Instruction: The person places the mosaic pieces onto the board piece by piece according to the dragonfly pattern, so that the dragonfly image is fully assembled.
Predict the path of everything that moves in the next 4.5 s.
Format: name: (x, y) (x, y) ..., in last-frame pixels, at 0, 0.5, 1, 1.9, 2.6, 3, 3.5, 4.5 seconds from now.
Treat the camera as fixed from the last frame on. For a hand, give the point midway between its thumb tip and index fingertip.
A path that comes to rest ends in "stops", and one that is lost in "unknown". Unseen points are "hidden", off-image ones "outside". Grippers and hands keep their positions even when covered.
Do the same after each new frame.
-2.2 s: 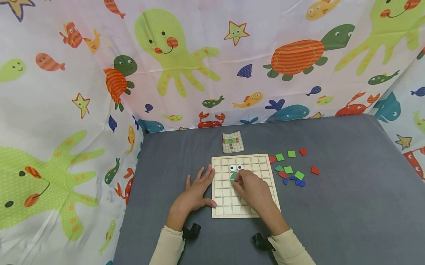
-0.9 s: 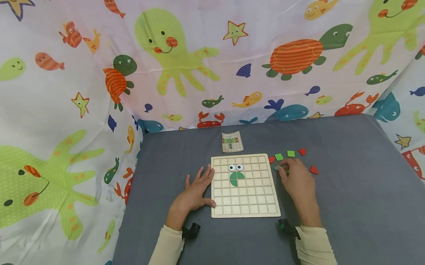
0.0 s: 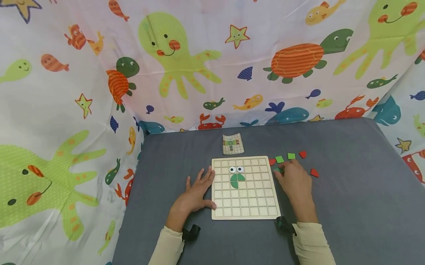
dark green quarter-circle tile: (278, 170) (267, 173) (256, 177) (242, 184) stops
right hand: (278, 170) (280, 167) (259, 173) (246, 182) (246, 182) (246, 182) (245, 182) (254, 175)

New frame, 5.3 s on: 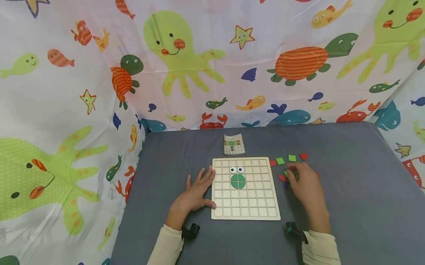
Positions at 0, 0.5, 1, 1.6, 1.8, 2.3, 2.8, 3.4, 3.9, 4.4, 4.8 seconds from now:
light green square tile: (287, 173) (288, 173) (288, 173) (286, 171) (282, 170) (250, 171) (232, 175) (226, 176) stops
right hand: (288, 169) (289, 173) (288, 173) (285, 171) (281, 170) (250, 173) (233, 175) (227, 176) (226, 177) (226, 178) (233, 172)

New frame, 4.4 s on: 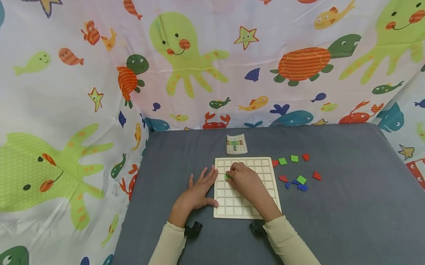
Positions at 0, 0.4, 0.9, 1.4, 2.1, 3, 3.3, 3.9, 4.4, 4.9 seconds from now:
red quarter-circle tile: (305, 157) (305, 157) (305, 157) (305, 156) (306, 157) (299, 155) (279, 157) (230, 172) (221, 178) (220, 177)
right hand: (229, 177) (236, 172) (270, 160) (302, 155) (305, 158) (298, 155) (279, 156) (230, 172) (222, 177) (221, 177)

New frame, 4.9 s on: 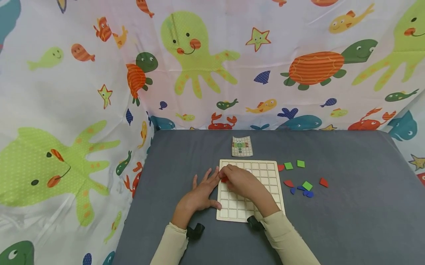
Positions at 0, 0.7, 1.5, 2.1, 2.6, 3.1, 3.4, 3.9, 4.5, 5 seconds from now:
light green square tile: (307, 185) (307, 185) (307, 185) (307, 185) (307, 185) (306, 184) (306, 183) (306, 183) (269, 177) (242, 181)
right hand: (226, 179) (226, 180) (245, 177) (287, 175) (308, 184) (307, 184) (306, 182) (306, 183) (269, 177) (243, 181)

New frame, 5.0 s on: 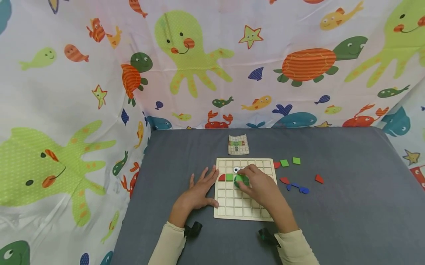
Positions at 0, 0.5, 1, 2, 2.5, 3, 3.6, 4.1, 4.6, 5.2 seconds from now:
light green square tile: (238, 179) (230, 185) stops
red quarter-circle tile: (319, 179) (319, 179) (319, 179) (319, 179) (319, 179) (319, 179) (321, 180) (317, 177) (302, 171) (252, 170)
right hand: (239, 179) (230, 185) (229, 188) (231, 187) (245, 180) (287, 168) (321, 178) (316, 177) (301, 171) (252, 170)

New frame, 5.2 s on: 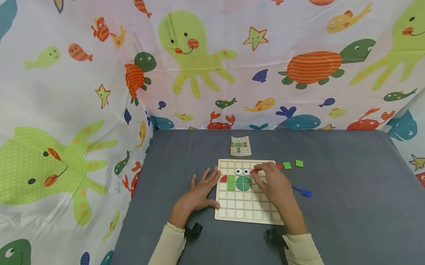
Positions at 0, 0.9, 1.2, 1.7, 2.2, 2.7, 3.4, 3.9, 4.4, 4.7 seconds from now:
red quarter-circle tile: (254, 172) (224, 185) stops
right hand: (254, 172) (224, 185) (223, 185) (223, 186) (224, 187) (233, 185) (265, 174) (283, 168) (290, 167) (287, 167)

